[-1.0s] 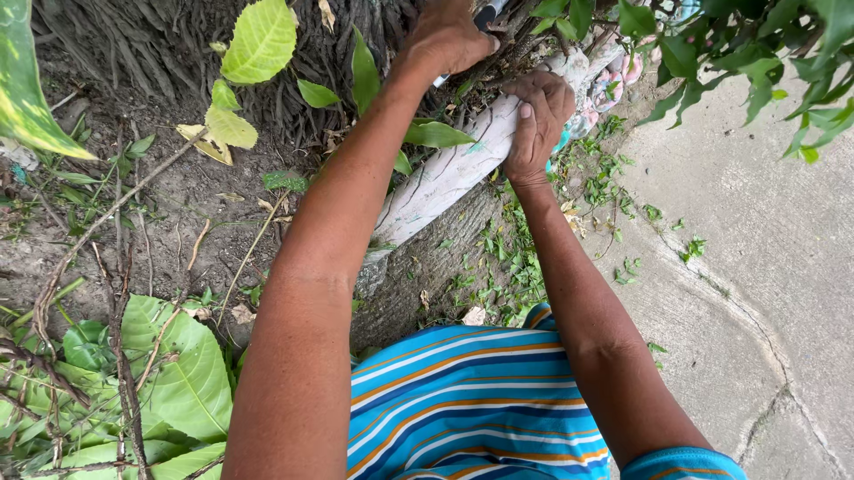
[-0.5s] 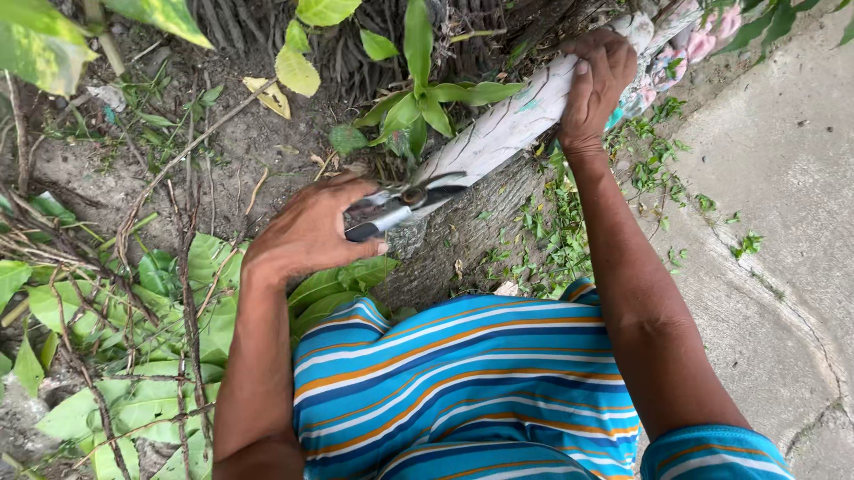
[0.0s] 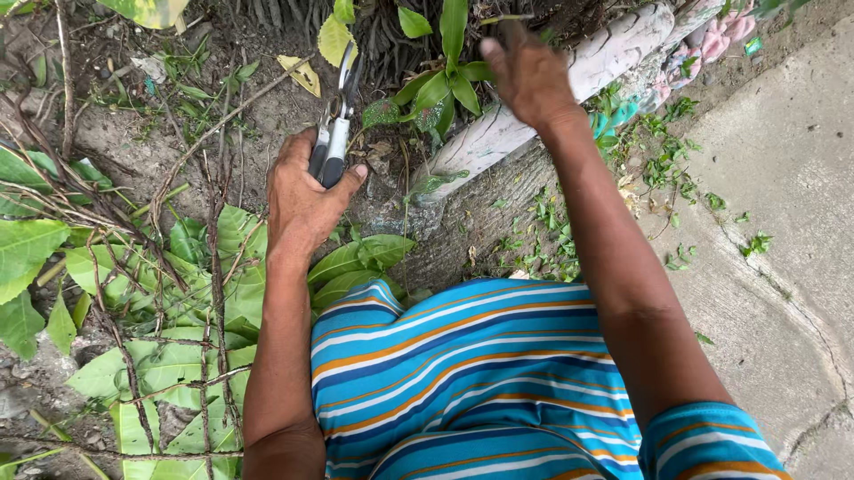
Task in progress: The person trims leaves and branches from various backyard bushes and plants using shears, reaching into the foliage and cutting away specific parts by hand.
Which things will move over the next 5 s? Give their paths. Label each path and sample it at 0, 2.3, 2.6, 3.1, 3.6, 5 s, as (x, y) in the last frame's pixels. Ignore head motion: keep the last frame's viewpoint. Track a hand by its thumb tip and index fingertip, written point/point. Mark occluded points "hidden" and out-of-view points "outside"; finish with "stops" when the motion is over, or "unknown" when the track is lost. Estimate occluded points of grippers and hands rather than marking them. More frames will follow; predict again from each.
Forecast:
silver pruning shears with black grip: (338, 123) (482, 153) (527, 86) outside outside outside
left hand: (361, 172)/(320, 134) (504, 197)/(461, 162) (537, 139)/(500, 89) outside (591, 38)/(562, 12) (572, 39)/(552, 24)

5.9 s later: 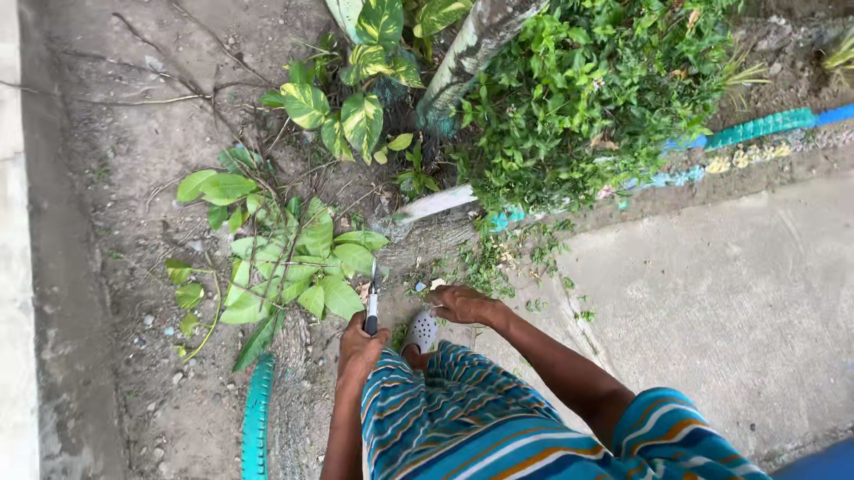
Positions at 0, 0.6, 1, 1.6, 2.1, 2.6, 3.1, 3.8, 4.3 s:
silver pruning shears with black grip: (372, 303) (395, 326) (409, 239) (428, 27) outside outside outside (378, 169) (577, 315)
left hand: (384, 330)/(374, 323) (411, 344)/(409, 337) (418, 250)/(422, 249) (439, 11)/(445, 32) outside outside (448, 7)/outside (370, 188)/(354, 182) (569, 345)/(555, 331)
right hand: (433, 311)/(426, 298) (493, 288)/(485, 273) (487, 246)/(478, 236) (478, 122)/(472, 115) outside/(490, 6) outside (437, 23)/(440, 21) (443, 263)/(446, 252) (569, 358)/(567, 343)

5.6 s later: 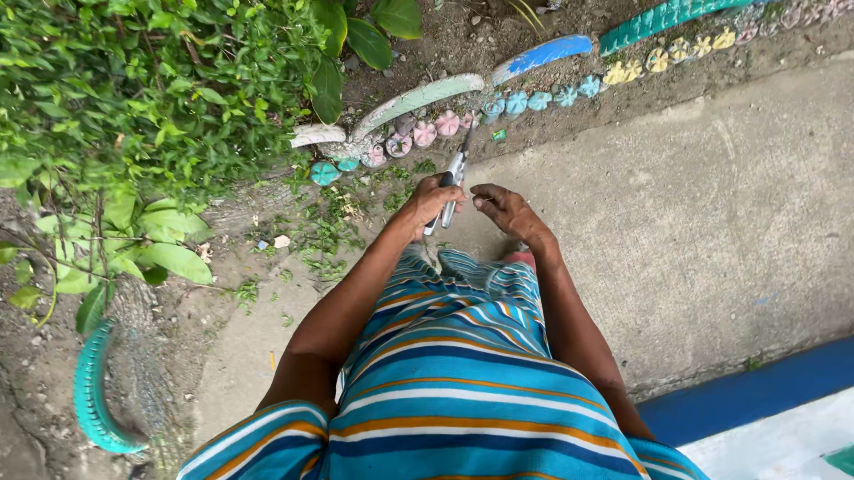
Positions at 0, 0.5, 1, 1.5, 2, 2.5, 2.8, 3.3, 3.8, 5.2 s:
silver pruning shears with black grip: (454, 171) (517, 127) (457, 102) (446, 88) (415, 70) (375, 50) (364, 61) (358, 15) (312, 77) (329, 51)
left hand: (462, 195)/(461, 195) (529, 141)/(529, 140) (472, 103)/(477, 107) (462, 93)/(470, 95) (429, 68)/(436, 73) (393, 52)/(388, 57) (378, 71)/(365, 71) (364, 26)/(350, 25) (322, 74)/(309, 77) (339, 58)/(321, 53)
right hand: (477, 205)/(475, 193) (531, 119)/(521, 115) (521, 88)/(511, 86) (488, 82)/(477, 83) (435, 62)/(429, 69) (394, 58)/(388, 57) (376, 51)/(370, 44) unknown

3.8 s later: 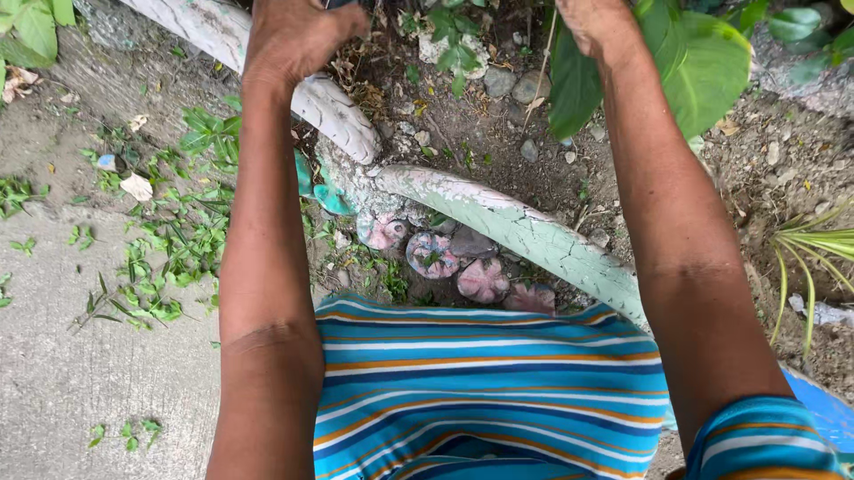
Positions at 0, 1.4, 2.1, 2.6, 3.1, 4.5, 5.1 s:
silver pruning shears with black grip: (342, 4) (447, 1) (407, 19) (471, 25) (457, 16) outside outside
left hand: (368, 24)/outside (452, 36)/outside outside (482, 18)/(480, 33) (476, 28)/(476, 23) outside (596, 33)/(574, 3)

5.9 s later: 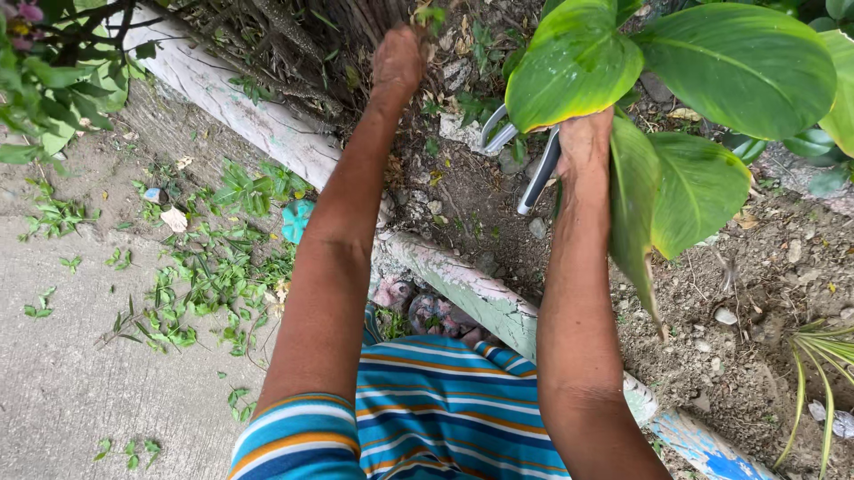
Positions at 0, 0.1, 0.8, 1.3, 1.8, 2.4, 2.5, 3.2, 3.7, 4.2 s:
silver pruning shears with black grip: (531, 144) (530, 136) (517, 152) (512, 148) (507, 146) (506, 141) (515, 143) (491, 128) (474, 118) (479, 204)
left hand: (423, 38)/(420, 34) (410, 26)/(406, 26) (380, 25)/(377, 31) (405, 9)/(396, 8) (421, 9)/(412, 27) (384, 36)/(392, 67) (382, 41)/(389, 67) outside (457, 163)/(447, 148) (462, 204)/(461, 180)
right hand: (567, 80)/(568, 67) (574, 77)/(575, 64) (566, 83)/(564, 70) (520, 80)/(517, 61) (508, 76)/(524, 40) (525, 63)/(513, 54) (529, 72)/(524, 52) (544, 68)/(526, 56) (488, 93)/(477, 81) (468, 111)/(455, 114)

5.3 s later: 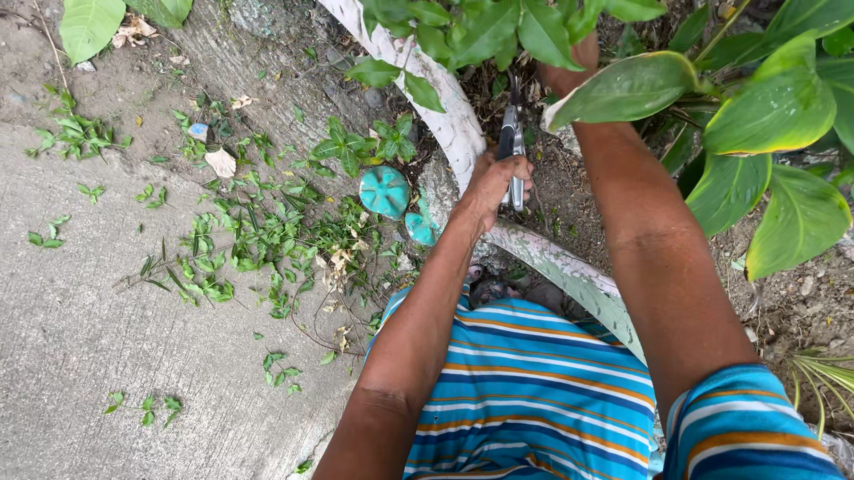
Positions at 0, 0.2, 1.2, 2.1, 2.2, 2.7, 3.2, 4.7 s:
silver pruning shears with black grip: (512, 139) (509, 138) (514, 107) (504, 78) (503, 68) (496, 84) (452, 133) (339, 203)
left hand: (524, 168)/(524, 164) (520, 160)/(524, 155) (525, 86)/(523, 97) (530, 89)/(523, 98) (532, 87)/(524, 95) (522, 124)/(510, 116) (464, 168)/(462, 148) (347, 251)/(338, 229)
right hand: (535, 26)/(537, 22) (540, 21)/(543, 17) (535, 38)/(538, 32) (539, 63)/(546, 44) (538, 65)/(555, 46) (567, 45)/(570, 45) (519, 107)/(509, 106) (322, 320)/(312, 304)

